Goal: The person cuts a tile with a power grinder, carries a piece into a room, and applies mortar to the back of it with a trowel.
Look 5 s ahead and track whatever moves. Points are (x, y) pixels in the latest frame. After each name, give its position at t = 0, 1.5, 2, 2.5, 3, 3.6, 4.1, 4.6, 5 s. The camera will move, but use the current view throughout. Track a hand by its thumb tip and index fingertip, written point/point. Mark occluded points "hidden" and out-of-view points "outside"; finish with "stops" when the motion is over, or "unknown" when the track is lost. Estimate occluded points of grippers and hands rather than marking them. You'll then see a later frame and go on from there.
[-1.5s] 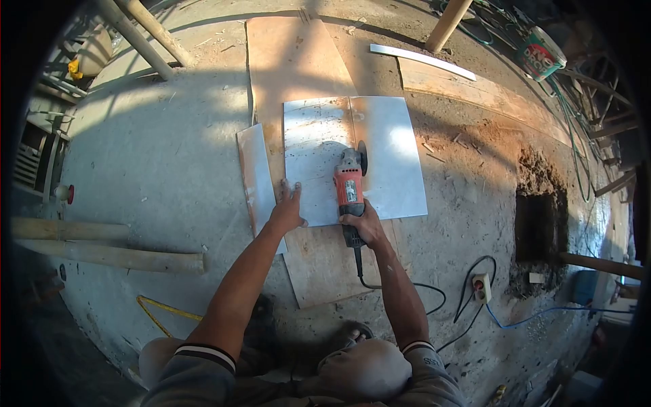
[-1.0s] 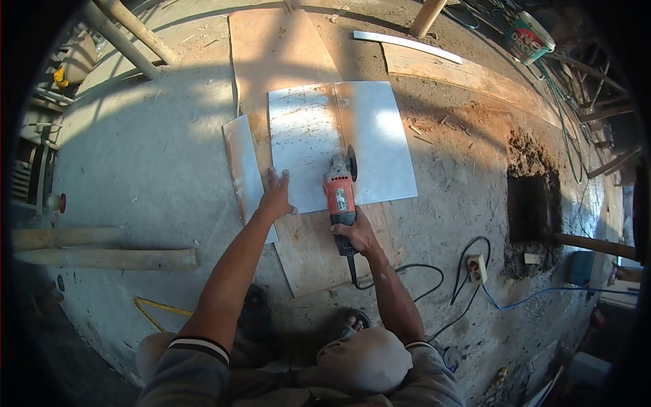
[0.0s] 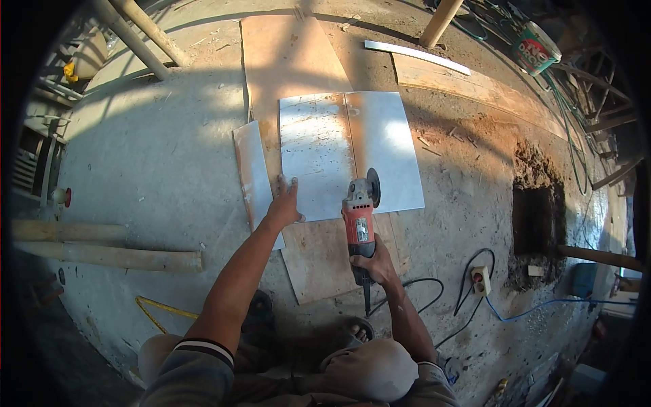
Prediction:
red angle grinder: (360, 226) (336, 106) (342, 141) (336, 104) (342, 147) (340, 124) (336, 107) (338, 112) (340, 131)
right hand: (352, 260)/(363, 236) (329, 127)/(335, 117) (335, 165)/(342, 155) (329, 125)/(332, 118) (335, 173)/(343, 164) (333, 149)/(339, 140) (330, 129)/(334, 121) (331, 134)/(335, 128) (334, 156)/(339, 148)

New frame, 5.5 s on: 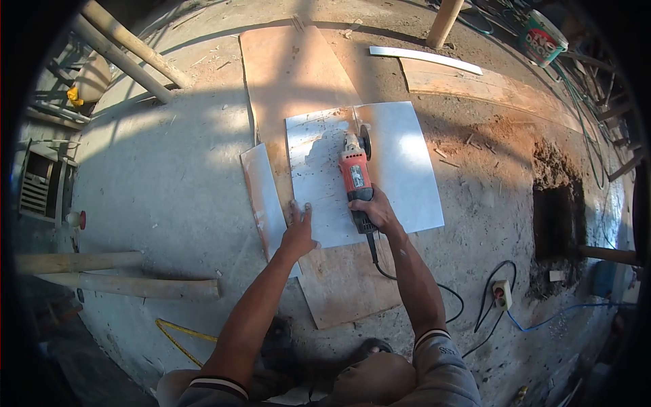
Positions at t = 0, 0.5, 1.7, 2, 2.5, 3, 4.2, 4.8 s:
red angle grinder: (356, 176) (346, 132) (349, 146) (356, 181) (354, 168) (356, 181) (355, 179) (357, 190)
right hand: (352, 206)/(359, 191) (342, 155)/(345, 146) (344, 171)/(348, 165) (351, 211)/(358, 198) (348, 197)/(356, 185) (350, 210)/(356, 197) (348, 209)/(356, 193) (351, 219)/(358, 205)

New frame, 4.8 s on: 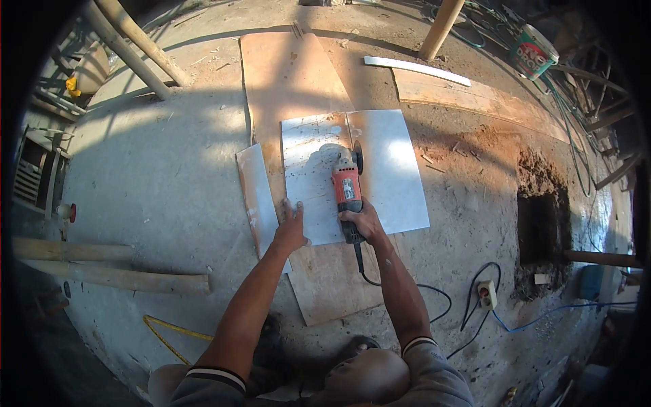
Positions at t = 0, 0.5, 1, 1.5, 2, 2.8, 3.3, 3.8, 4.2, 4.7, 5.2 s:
red angle grinder: (348, 189) (353, 226) (352, 210) (359, 260) (352, 216) (354, 232) (357, 251) (353, 232) (359, 267) (355, 248) (355, 251)
right hand: (341, 216)/(348, 204) (345, 255)/(356, 237) (345, 240)/(354, 224) (351, 289)/(361, 266) (345, 245)/(353, 229) (347, 262)/(355, 243) (349, 281)/(361, 259) (347, 261)/(355, 243) (351, 296)/(361, 274) (348, 277)/(357, 257) (348, 280)/(358, 260)

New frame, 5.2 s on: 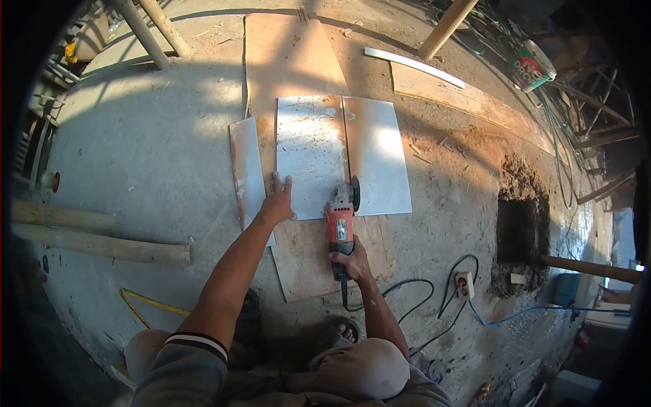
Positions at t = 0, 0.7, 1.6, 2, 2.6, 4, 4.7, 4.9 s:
red angle grinder: (341, 228) (342, 238) (411, 273) (422, 290) (448, 245) (440, 257) stops
right hand: (332, 256)/(342, 237) (335, 266)/(346, 245) (392, 300)/(400, 281) (400, 313)/(413, 291) (431, 270)/(451, 258) (325, 333)/(327, 322) stops

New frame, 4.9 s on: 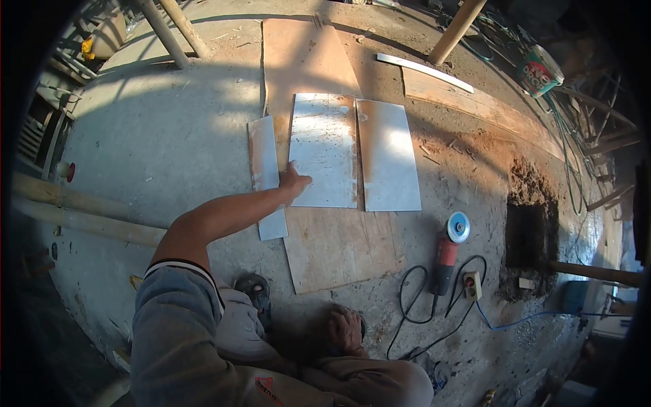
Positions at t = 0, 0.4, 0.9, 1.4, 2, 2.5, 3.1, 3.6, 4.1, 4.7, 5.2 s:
white tile piece with an orange dusty edge: (389, 155) (389, 155) (389, 155) (389, 155) (389, 155) (389, 155) (387, 154) (394, 146) (376, 159) (422, 203) (509, 403)
white speckled tile piece: (323, 150) (323, 150) (328, 146) (323, 150) (325, 214) stops
narrow dusty white tile strip: (265, 176) (265, 176) (265, 176) (265, 176) (265, 176) (265, 176) (265, 177) (261, 165) (262, 163) (244, 139) (189, 115)
left hand: (309, 180)/(291, 163) (301, 163)/(281, 163) (312, 162)/(310, 156) (304, 162)/(302, 154) (308, 252)/(306, 244) (305, 252)/(299, 256) (271, 228)/(268, 233) (267, 208)/(267, 218) (286, 201)/(257, 183) (245, 163)/(226, 149) (163, 74)/(157, 118)
right hand: (332, 324)/(334, 312) (332, 323)/(333, 313) (334, 322)/(334, 312) (334, 324)/(335, 314) (333, 324)/(334, 313) (398, 230)/(404, 223) (412, 203)/(412, 203) (420, 178)/(416, 173) (377, 199)/(389, 189) (459, 260)/(459, 245) outside

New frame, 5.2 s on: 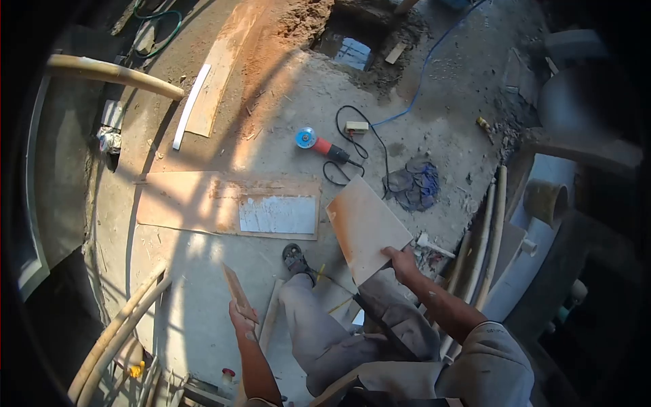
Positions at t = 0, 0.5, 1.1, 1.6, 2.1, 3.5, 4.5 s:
white tile piece with an orange dusty edge: (366, 228) (410, 297) (405, 352) (419, 346) (404, 351) (432, 315) (399, 329)
narrow dusty white tile strip: (238, 291) (262, 279) (286, 276) (376, 297) (391, 295) (382, 293) (392, 294)
left hand: (233, 300)/(238, 300) (243, 278)/(252, 281) (276, 278)/(276, 284) (370, 307)/(362, 304) (387, 310)/(380, 305) (381, 312)/(373, 306) (391, 309)/(384, 305)
right hand: (384, 250)/(384, 241) (409, 318)/(408, 314) (406, 365)/(409, 363) (417, 364)/(418, 360) (405, 370)/(408, 367) (433, 332)/(432, 328) (405, 348)/(403, 344)

